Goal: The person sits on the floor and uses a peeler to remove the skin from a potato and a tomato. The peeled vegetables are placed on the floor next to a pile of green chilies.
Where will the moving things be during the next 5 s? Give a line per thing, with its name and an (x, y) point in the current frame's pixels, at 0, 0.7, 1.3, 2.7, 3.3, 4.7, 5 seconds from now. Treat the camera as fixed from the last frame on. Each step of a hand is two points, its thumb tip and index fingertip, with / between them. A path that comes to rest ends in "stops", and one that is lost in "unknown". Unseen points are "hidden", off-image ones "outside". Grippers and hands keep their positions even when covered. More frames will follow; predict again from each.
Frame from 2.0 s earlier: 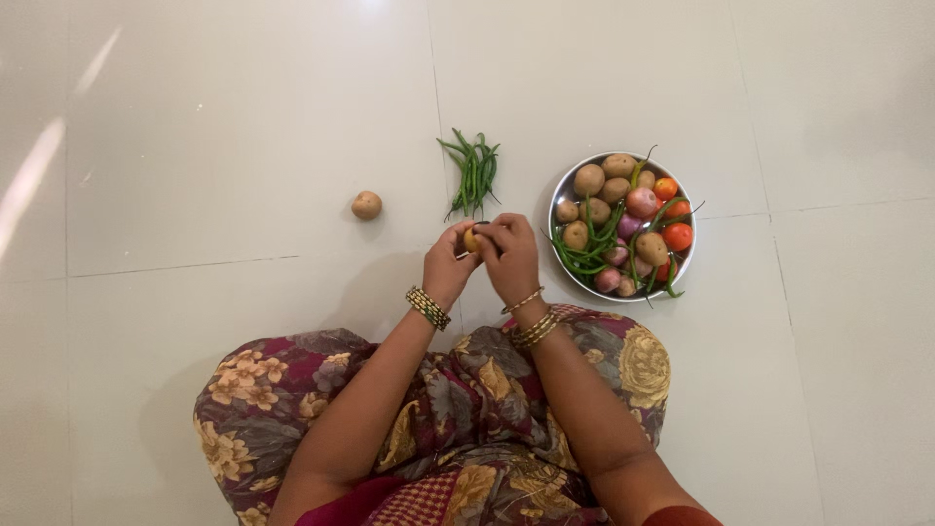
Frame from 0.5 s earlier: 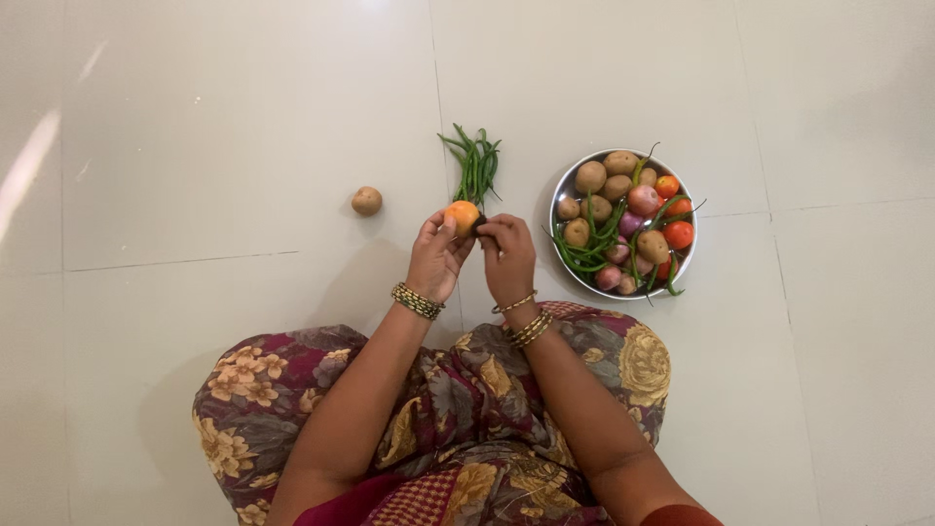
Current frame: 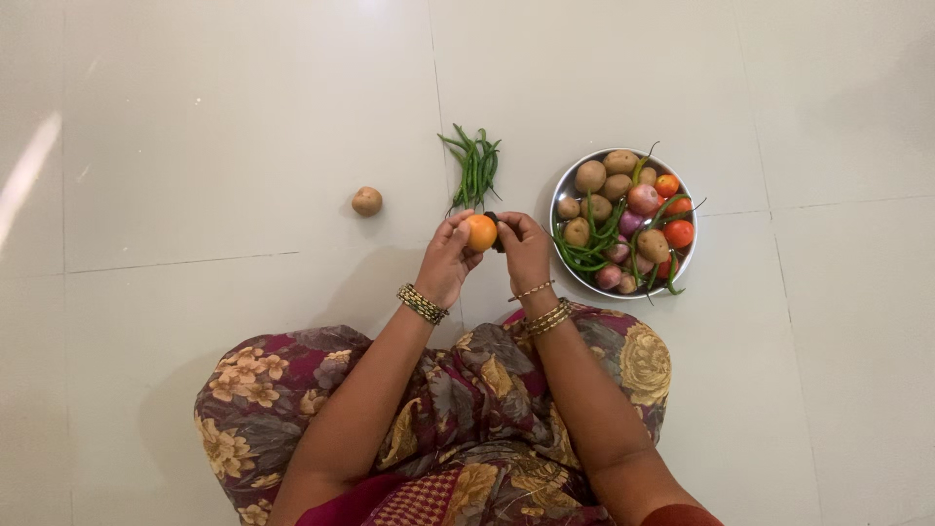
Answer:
yellow-orange tomato: (478, 232) (481, 251) (484, 268) (451, 265) (453, 257) hidden (472, 249)
small black cloth: (495, 229) (474, 231) hidden (467, 252) (477, 242) (464, 256) (484, 240)
left hand: (462, 223)/(473, 215) (463, 232)/(468, 237) (549, 457)/(502, 440) (443, 248)/(453, 247) (449, 248)/(453, 238) (479, 263)/(468, 242) (482, 262)/(469, 235)
right hand: (500, 224)/(496, 219) (476, 233)/(478, 228) (499, 244)/(481, 255) (463, 253)/(458, 241) (470, 246)/(470, 232) (472, 248)/(474, 242) (490, 231)/(489, 230)

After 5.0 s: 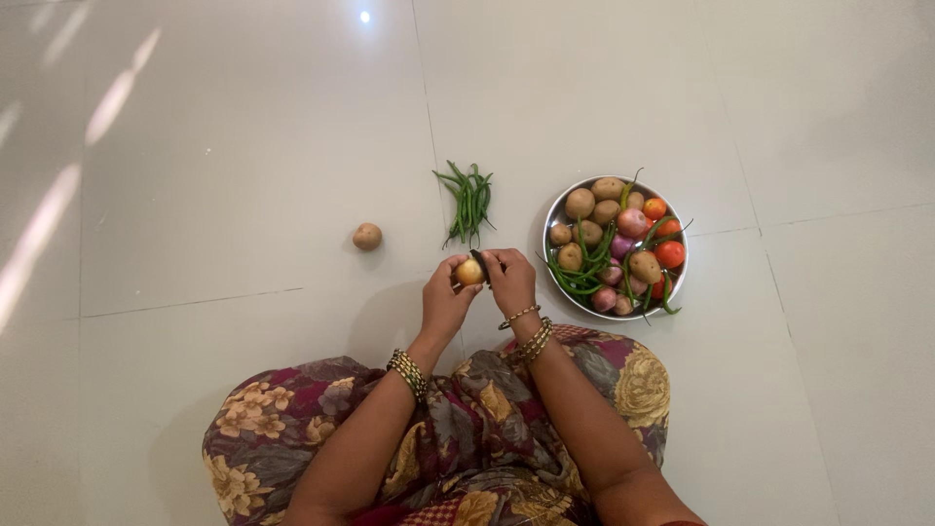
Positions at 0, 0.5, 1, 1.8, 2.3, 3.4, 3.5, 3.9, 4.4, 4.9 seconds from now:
small black cloth: (481, 263) (458, 269) (471, 267) (467, 263) (467, 268) (471, 277) (476, 275) (491, 272) (477, 253) (477, 248)
left hand: (480, 284)/(466, 259) (467, 279)/(456, 255) (480, 288)/(469, 260) (476, 279)/(465, 260) (482, 286)/(469, 260) (456, 259)/(448, 253) (464, 263)/(457, 253) (483, 277)/(475, 255) (470, 272)/(460, 245) (472, 277)/(470, 249)
right hand: (486, 254)/(485, 253) (466, 275)/(465, 268) (478, 262)/(477, 257) (474, 264)/(474, 257) (474, 260)/(473, 257) (480, 272)/(479, 260) (483, 269)/(481, 257) (499, 255)/(487, 251) (476, 269)/(474, 260) (473, 268)/(472, 261)

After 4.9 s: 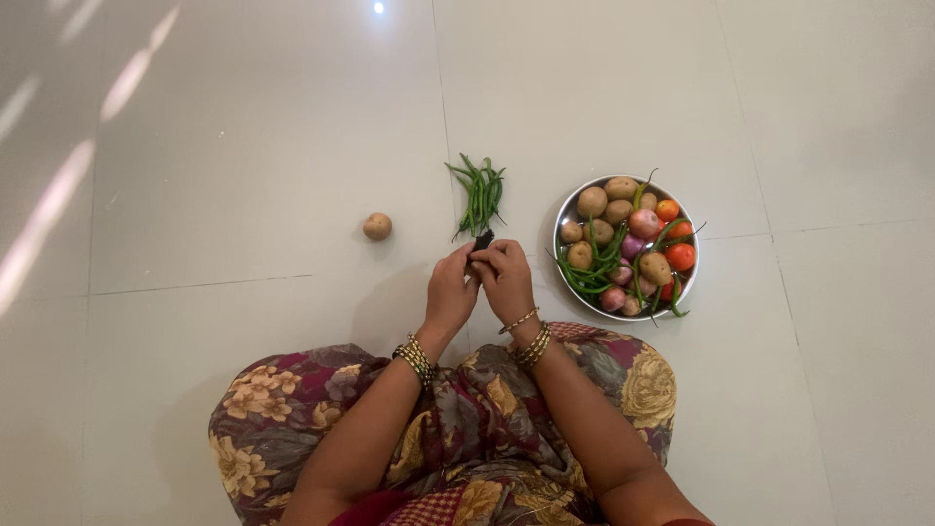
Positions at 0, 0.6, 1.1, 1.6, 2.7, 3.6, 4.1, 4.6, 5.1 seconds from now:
yellow-orange tomato: (472, 255) (478, 256) (472, 252) (475, 256) (478, 265) (474, 265) (474, 268) stops
small black cloth: (482, 243) (499, 255) (508, 242) (507, 248) (496, 257) (486, 253) (465, 268) (469, 267) (477, 262)
right hand: (477, 263)/(477, 256) (510, 250)/(511, 224) (516, 242)/(518, 228) (512, 240)/(522, 225) (490, 253)/(496, 256) (493, 257)/(492, 253) (468, 278)/(468, 267) (471, 273)/(473, 263) (480, 263)/(480, 256)

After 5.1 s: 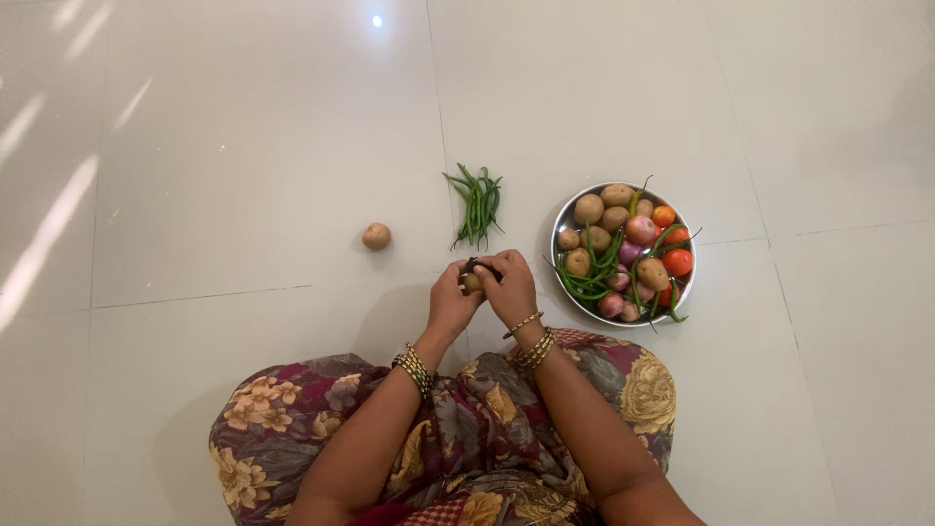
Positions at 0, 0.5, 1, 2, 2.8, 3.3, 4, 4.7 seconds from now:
yellow-orange tomato: (472, 281) (478, 274) (462, 263) (480, 271) (454, 262) (457, 264) (465, 273) (482, 293)
small black cloth: (476, 267) (490, 269) (480, 275) (489, 268) (456, 274) (466, 271) (477, 273) (487, 268)
left hand: (490, 287)/(473, 265) (486, 286)/(474, 262) (464, 267)/(455, 252) (469, 263)/(476, 256) (441, 255)/(450, 250) (452, 259)/(464, 256) (456, 263)/(457, 263) (478, 285)/(481, 281)
right hand: (480, 269)/(479, 262) (495, 256)/(492, 260) (485, 263)/(485, 258) (495, 262)/(487, 254) (467, 285)/(457, 277) (474, 279)/(468, 271) (483, 264)/(482, 256) (496, 271)/(488, 261)

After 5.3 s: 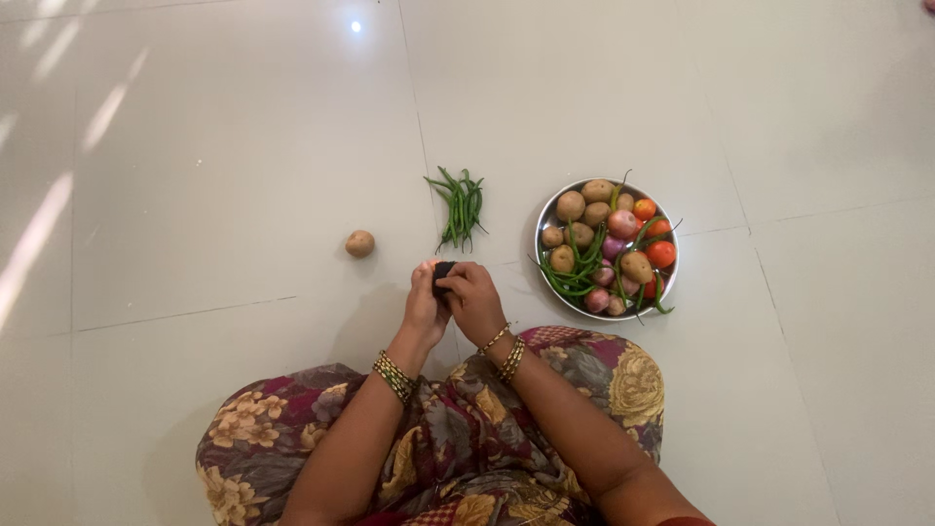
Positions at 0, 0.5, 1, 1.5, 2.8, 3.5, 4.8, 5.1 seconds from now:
yellow-orange tomato: (435, 272) (449, 266) (465, 291) (453, 270) (457, 292) (448, 294) (493, 313) (500, 302)
small black cloth: (444, 273) (452, 280) (475, 285) (492, 264) (465, 279) (464, 294) (512, 302) (518, 295)
left hand: (421, 263)/(440, 261) (436, 260)/(446, 254) (462, 282)/(465, 278) (447, 270)/(449, 257) (447, 272)/(453, 270) (440, 284)/(442, 284) (395, 463)/(391, 469) (384, 458)/(362, 436)
right hand: (450, 293)/(442, 284) (459, 293)/(452, 286) (479, 280)/(472, 271) (501, 262)/(499, 253) (466, 282)/(461, 277) (462, 288)/(461, 281) (477, 334)/(484, 289) (481, 321)/(489, 278)

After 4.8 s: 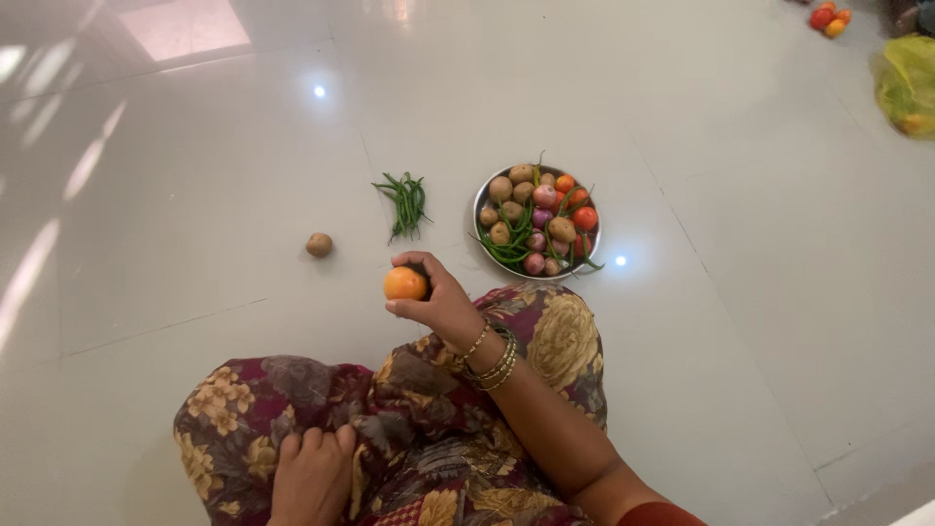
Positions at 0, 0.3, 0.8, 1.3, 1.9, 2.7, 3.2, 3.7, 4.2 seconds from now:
yellow-orange tomato: (405, 285) (412, 276) (410, 262) (384, 257) (383, 248) (402, 248) (382, 244) (384, 251) (394, 262)
small black cloth: (421, 273) (428, 268) (422, 257) (402, 256) (390, 247) (414, 239) (396, 256) (391, 259) (414, 259)
left hand: (339, 452)/(335, 458) (322, 442)/(299, 425) (379, 276)/(380, 280) (379, 253)/(378, 245) (376, 241)/(378, 237) (392, 245)/(395, 230) (368, 238)/(377, 229) (369, 245)/(379, 243) (379, 242)/(398, 248)
right hand: (389, 305)/(395, 266) (394, 294)/(401, 257) (396, 269)/(406, 246) (405, 256)/(400, 241) (398, 246)/(395, 238) (417, 231)/(409, 226) (405, 255)/(402, 246) (399, 258)/(391, 252) (415, 249)/(410, 244)

